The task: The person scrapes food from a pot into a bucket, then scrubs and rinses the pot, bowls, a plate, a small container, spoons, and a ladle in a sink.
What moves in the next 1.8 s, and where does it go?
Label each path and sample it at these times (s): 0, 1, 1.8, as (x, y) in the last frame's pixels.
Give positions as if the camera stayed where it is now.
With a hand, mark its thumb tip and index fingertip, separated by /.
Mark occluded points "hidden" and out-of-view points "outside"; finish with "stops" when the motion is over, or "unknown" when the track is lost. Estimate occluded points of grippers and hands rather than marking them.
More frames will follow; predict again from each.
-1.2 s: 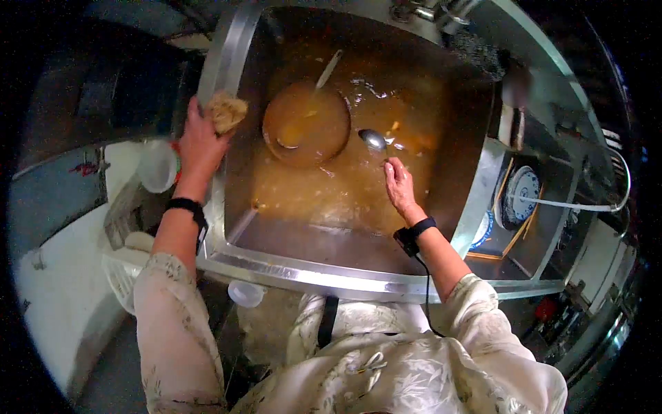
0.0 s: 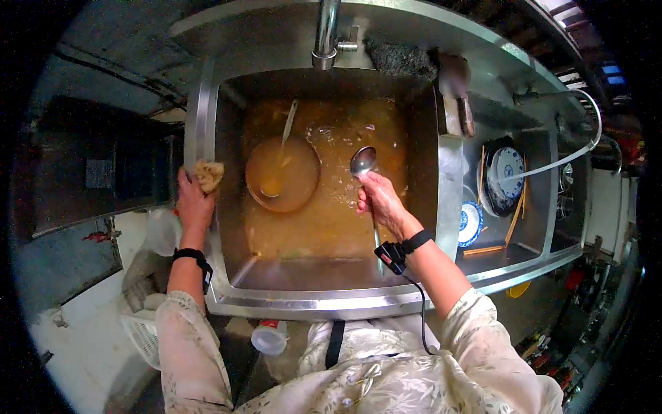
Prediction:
metal ladle: (369, 195) (498, 205) (475, 218)
tan scrubbing sponge: (209, 175) (202, 174) (191, 181)
left hand: (213, 186)/(195, 166) (207, 187)/(191, 168) (195, 190)/(180, 175)
right hand: (362, 175)/(356, 177) (493, 183)/(497, 183) (472, 184)/(467, 181)

